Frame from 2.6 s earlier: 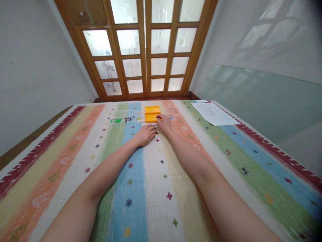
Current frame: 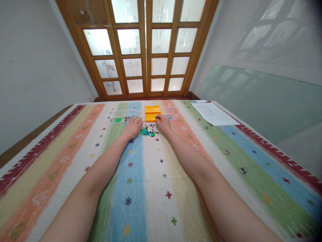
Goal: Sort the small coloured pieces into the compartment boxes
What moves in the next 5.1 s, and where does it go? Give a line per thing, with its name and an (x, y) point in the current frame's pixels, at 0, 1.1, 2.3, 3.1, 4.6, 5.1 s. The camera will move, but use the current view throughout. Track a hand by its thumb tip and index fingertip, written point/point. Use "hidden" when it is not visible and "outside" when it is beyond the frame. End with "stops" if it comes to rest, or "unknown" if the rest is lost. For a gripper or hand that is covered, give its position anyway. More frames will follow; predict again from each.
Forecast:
left hand: (142, 127)/(145, 123) (150, 132)/(153, 131) (140, 123)/(142, 121) (150, 132)/(153, 132) (137, 121)/(140, 118) (155, 137)/(160, 133)
right hand: (158, 119)/(155, 118) (158, 119)/(155, 118) (158, 120)/(154, 119) (158, 119)/(154, 119) (157, 120)/(154, 119) (165, 116)/(161, 115)

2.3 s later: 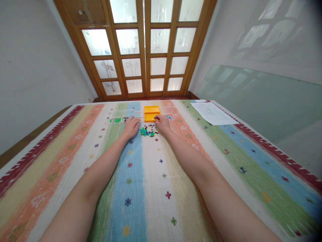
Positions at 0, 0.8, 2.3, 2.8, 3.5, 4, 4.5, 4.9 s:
left hand: (139, 123)/(142, 121) (149, 132)/(152, 132) (136, 122)/(139, 119) (155, 137)/(159, 133) (155, 137)/(159, 134) (154, 136)/(157, 133) (156, 139)/(159, 136) (157, 140)/(160, 135)
right hand: (157, 120)/(154, 119) (157, 119)/(154, 119) (156, 120)/(153, 119) (164, 116)/(161, 115) (161, 117)/(158, 116) stops

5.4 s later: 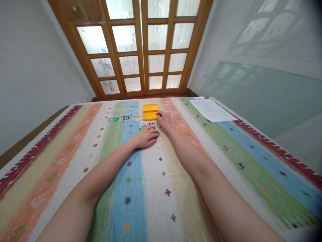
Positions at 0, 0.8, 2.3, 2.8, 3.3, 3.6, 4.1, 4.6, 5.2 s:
left hand: (156, 140)/(161, 137) (154, 136)/(161, 134) (155, 137)/(160, 134) (146, 128)/(150, 124) (136, 121)/(137, 117) (137, 122)/(138, 117) (151, 131)/(155, 128) (154, 134)/(158, 131) (153, 134)/(157, 131)

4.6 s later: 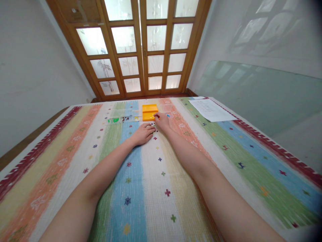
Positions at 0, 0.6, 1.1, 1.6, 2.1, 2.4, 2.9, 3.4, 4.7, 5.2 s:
left hand: (154, 134)/(157, 132) (152, 134)/(157, 131) (151, 133)/(156, 129) (139, 124)/(142, 119) (138, 125)/(140, 119) (139, 127)/(142, 122) (140, 127)/(143, 125) stops
right hand: (157, 117)/(154, 116) (157, 117)/(153, 116) (157, 117)/(154, 117) (156, 118)/(152, 118) (156, 118)/(152, 118) (156, 123)/(153, 124) (157, 125)/(153, 126) (158, 117)/(155, 116) (151, 129)/(148, 129) (149, 130)/(150, 130)

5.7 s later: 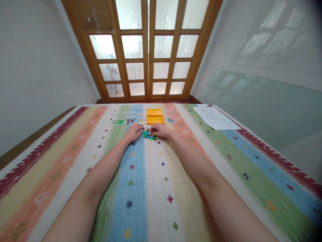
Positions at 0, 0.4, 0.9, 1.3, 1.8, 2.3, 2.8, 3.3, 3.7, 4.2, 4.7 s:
small blue piece: (152, 130) (154, 125) (173, 118) hidden hidden hidden hidden hidden hidden hidden hidden
small green piece: hidden hidden hidden hidden hidden hidden hidden hidden (143, 132) (144, 132) (141, 124)
left hand: (142, 130)/(145, 130) (142, 130)/(145, 130) (142, 131)/(146, 130) (143, 131)/(146, 130) (150, 135)/(152, 132) (149, 132)/(152, 130) (134, 124)/(137, 121) (142, 132)/(144, 132) (143, 134)/(145, 134) (143, 135)/(145, 134) (141, 126)/(141, 125)
right hand: (153, 134)/(152, 134) (156, 126)/(155, 127) (174, 118)/(174, 118) (161, 122)/(160, 122) (157, 123)/(156, 124) stops

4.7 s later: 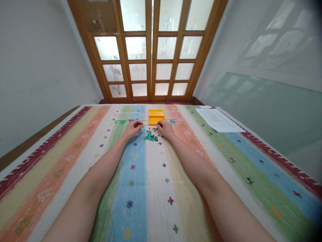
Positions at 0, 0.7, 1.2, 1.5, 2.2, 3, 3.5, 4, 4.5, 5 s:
small green piece: (142, 124) (115, 118) hidden hidden hidden hidden hidden hidden hidden hidden
small green piece: hidden hidden (145, 138) (145, 138) (142, 129) (119, 119) hidden hidden hidden hidden
small green piece: hidden hidden hidden hidden hidden hidden hidden hidden (146, 133) (141, 127)
left hand: (142, 127)/(143, 125) (116, 121)/(116, 118) (142, 134)/(142, 135) (145, 140)/(144, 139) (142, 131)/(143, 131) (117, 118)/(120, 118) (114, 123)/(116, 120) (138, 127)/(141, 126) (145, 133)/(147, 133) (141, 131)/(142, 130)

